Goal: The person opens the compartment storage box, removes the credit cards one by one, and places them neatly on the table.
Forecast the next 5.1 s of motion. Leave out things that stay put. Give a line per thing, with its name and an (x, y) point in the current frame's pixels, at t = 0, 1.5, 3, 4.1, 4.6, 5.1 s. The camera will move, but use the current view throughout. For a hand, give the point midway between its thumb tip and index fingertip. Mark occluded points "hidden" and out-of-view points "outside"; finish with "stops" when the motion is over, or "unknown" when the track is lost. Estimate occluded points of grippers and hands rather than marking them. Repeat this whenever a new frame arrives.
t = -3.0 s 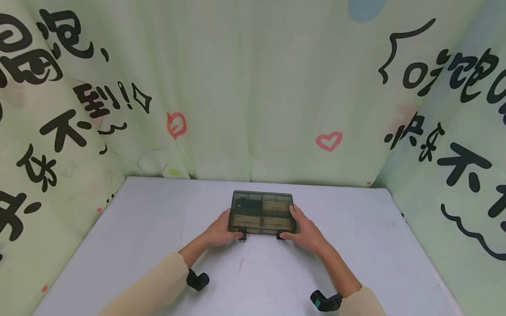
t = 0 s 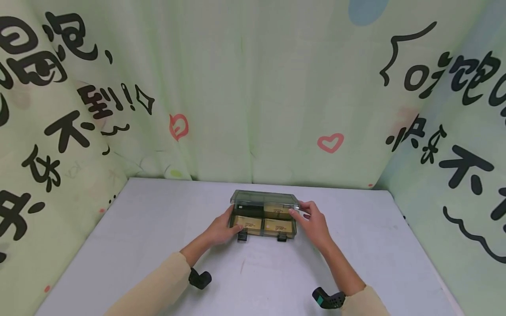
right hand: (300, 207) (301, 197) (303, 189) stops

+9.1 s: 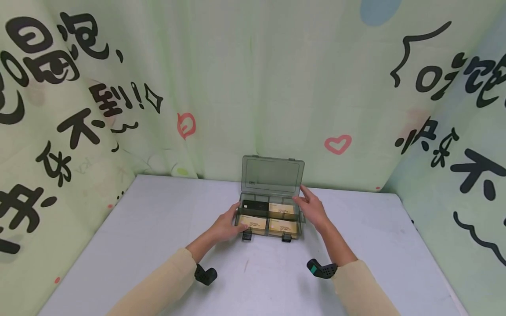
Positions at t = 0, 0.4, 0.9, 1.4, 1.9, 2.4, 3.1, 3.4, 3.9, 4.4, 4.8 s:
right hand: (304, 190) (304, 196) (304, 206) (301, 214) (300, 215) (300, 214) (300, 214) (301, 210) (296, 202) (287, 201) (284, 201)

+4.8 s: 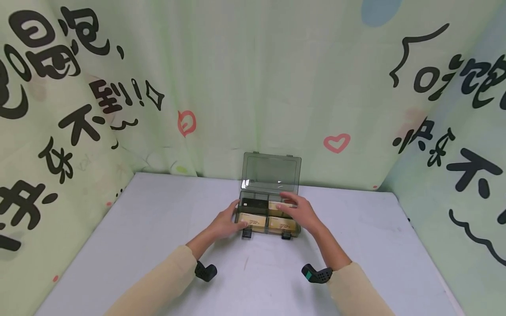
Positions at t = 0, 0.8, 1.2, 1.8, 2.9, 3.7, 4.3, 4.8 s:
right hand: (284, 199) (280, 199) (278, 199) (275, 200) (269, 201) stops

